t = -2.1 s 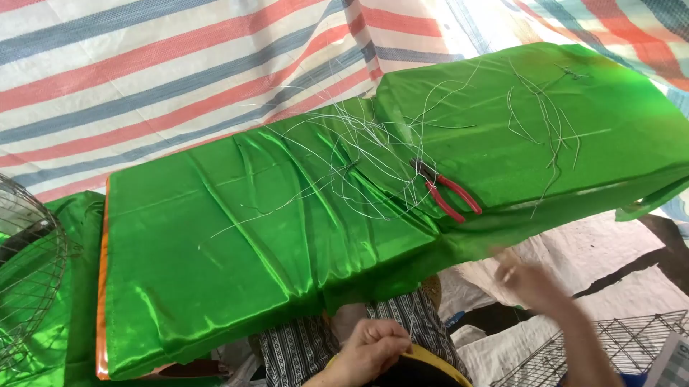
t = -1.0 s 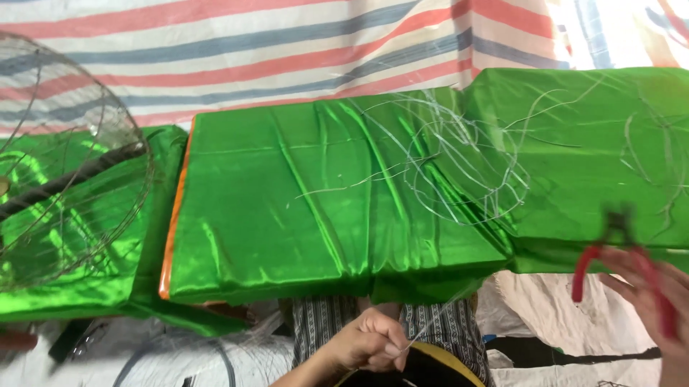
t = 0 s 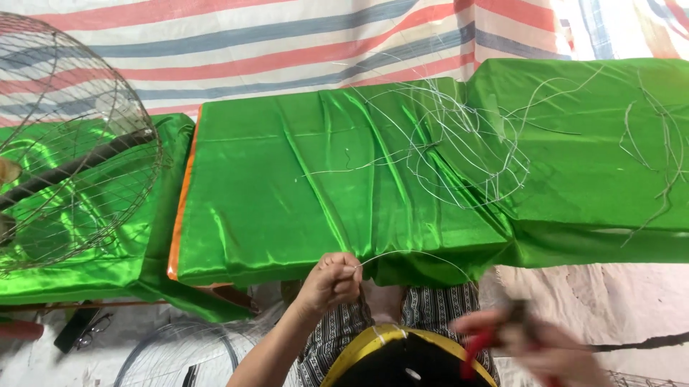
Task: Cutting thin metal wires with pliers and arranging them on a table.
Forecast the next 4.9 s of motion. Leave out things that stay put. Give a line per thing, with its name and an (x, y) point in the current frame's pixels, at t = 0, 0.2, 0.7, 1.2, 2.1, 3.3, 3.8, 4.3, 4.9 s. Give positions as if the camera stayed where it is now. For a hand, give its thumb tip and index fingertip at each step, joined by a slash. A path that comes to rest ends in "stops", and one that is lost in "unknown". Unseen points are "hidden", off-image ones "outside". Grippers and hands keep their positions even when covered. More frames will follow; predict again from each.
red-handled cutting pliers: (510, 331) (436, 329) (396, 324) (391, 320) (412, 316) (471, 338) (490, 366) (506, 366) (497, 352)
long thin metal wire: (371, 259) (374, 263) (361, 269) (367, 275) (386, 273) (450, 313) (458, 323) (483, 324) (479, 310)
left hand: (354, 269)/(354, 282) (357, 272)/(357, 284) (346, 277)/(348, 288) (350, 286)/(348, 299) (372, 279)/(372, 292) (451, 309)/(457, 315) (458, 325)/(459, 333) (476, 322)/(474, 326) (477, 309)/(475, 310)
right hand: (502, 332)/(459, 330) (439, 347)/(409, 334) (398, 347)/(377, 327) (395, 343)/(376, 327) (406, 340)/(408, 324) (495, 342)/(494, 332) (469, 377)/(469, 351) outside/(482, 366) (483, 363)/(474, 349)

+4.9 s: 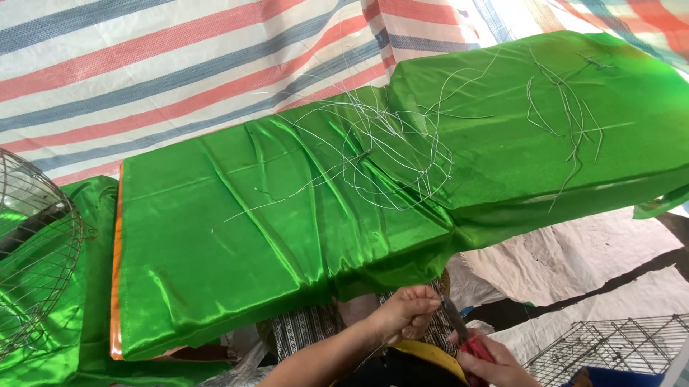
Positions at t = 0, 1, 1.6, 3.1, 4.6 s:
red-handled cutting pliers: (467, 340) (453, 343) (387, 281) (368, 216) (348, 168)
long thin metal wire: (441, 303) (418, 308) (353, 246) (339, 219) (324, 168)
left hand: (436, 304)/(435, 307) (403, 317)/(410, 321) (342, 253)/(345, 273) (337, 234)/(335, 243) (322, 177)/(329, 184)
right hand: (457, 354)/(448, 341) (466, 373)/(430, 353) (381, 303)/(374, 287) (390, 241)/(384, 219) (363, 193)/(367, 176)

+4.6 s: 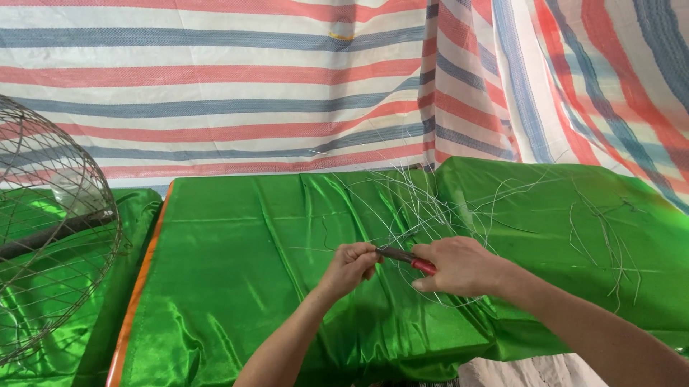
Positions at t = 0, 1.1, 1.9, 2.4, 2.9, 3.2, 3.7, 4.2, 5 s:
red-handled cutting pliers: (413, 260) (390, 259) (398, 260) (394, 289) (377, 302) (424, 363) stops
long thin metal wire: (379, 247) (366, 238) (370, 242) (363, 231) (371, 241) (376, 243) (377, 244) (385, 240) (377, 227)
left hand: (375, 256)/(380, 264) (364, 244)/(369, 243) (367, 247)/(372, 249) (349, 234)/(356, 246) (359, 240)/(365, 250) (363, 242)/(366, 251) (360, 238)/(363, 239) (375, 253)/(376, 256) (357, 254)/(362, 261)
right hand: (418, 285)/(419, 266) (401, 277)/(401, 259) (407, 280)/(408, 260) (393, 305)/(397, 304) (385, 320)/(389, 292) (394, 277)/(391, 257) (406, 243)/(395, 226) (403, 185)/(400, 200) (427, 164)/(409, 186)

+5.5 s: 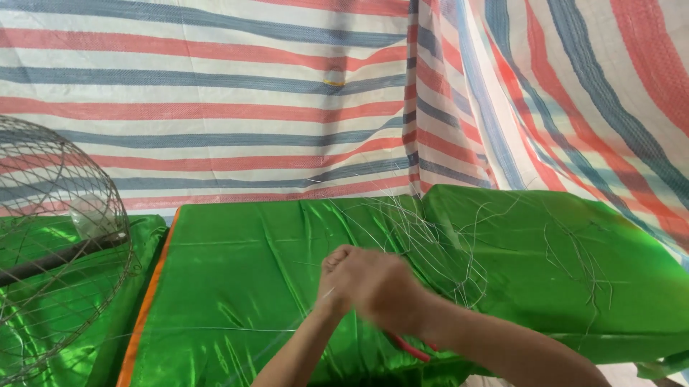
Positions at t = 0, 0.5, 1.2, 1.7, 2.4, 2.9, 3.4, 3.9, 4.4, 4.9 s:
long thin metal wire: (336, 285) (364, 270) (399, 277) (414, 261) (375, 314) (404, 268) (398, 273) (401, 270) (350, 292) (348, 285)
left hand: (361, 261)/(362, 261) (370, 264)/(373, 265) (406, 301)/(399, 310) (403, 292)/(405, 302) (383, 275)/(388, 284) (397, 309)/(395, 321) (390, 300)/(390, 310) (386, 301)/(389, 311) (369, 287)/(367, 298) (363, 276)/(364, 267)
right hand: (354, 277)/(340, 283) (366, 299)/(347, 306) (367, 243)/(376, 265) (425, 194)/(419, 203) outside/(351, 368) (402, 194)/(391, 197) (408, 220)/(398, 227) (423, 201)/(415, 203) (372, 278)/(379, 298) (384, 293)/(383, 312)

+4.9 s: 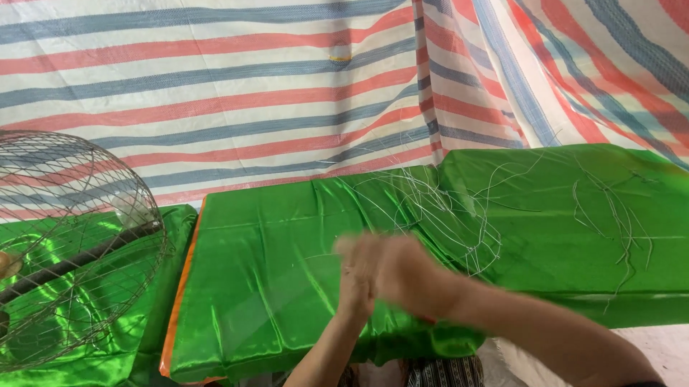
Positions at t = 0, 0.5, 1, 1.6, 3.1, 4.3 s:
long thin metal wire: (347, 258) (398, 255) (406, 233) (378, 297) (362, 259) (403, 278)
left hand: (368, 249)/(371, 241) (398, 281)/(396, 292) (389, 269)/(392, 278) (395, 260)/(396, 267) (384, 261)/(386, 270) (410, 298)/(412, 306)
right hand: (372, 263)/(366, 281) (387, 208)/(379, 213) (425, 166)/(417, 165) (337, 372)/(336, 344) (371, 250)/(347, 237) (371, 239)/(365, 247)

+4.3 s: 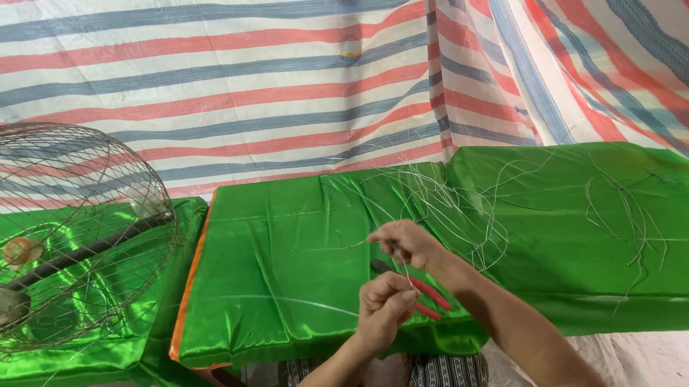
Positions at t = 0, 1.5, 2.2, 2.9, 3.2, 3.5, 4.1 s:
long thin metal wire: (407, 274) (397, 246) (396, 238) (314, 264) (386, 260) (394, 254) (401, 263)
left hand: (412, 293)/(414, 302) (391, 279)/(392, 288) (387, 279)/(387, 288) (387, 279)/(382, 294) (383, 286)/(387, 297) (384, 298)/(383, 312) (392, 302)/(398, 314)
right hand: (376, 234)/(370, 243) (396, 182)/(391, 184) (407, 178)/(393, 178) (354, 265)/(330, 270) (383, 207)/(363, 201) (395, 191)/(388, 193) (402, 194)/(394, 190)

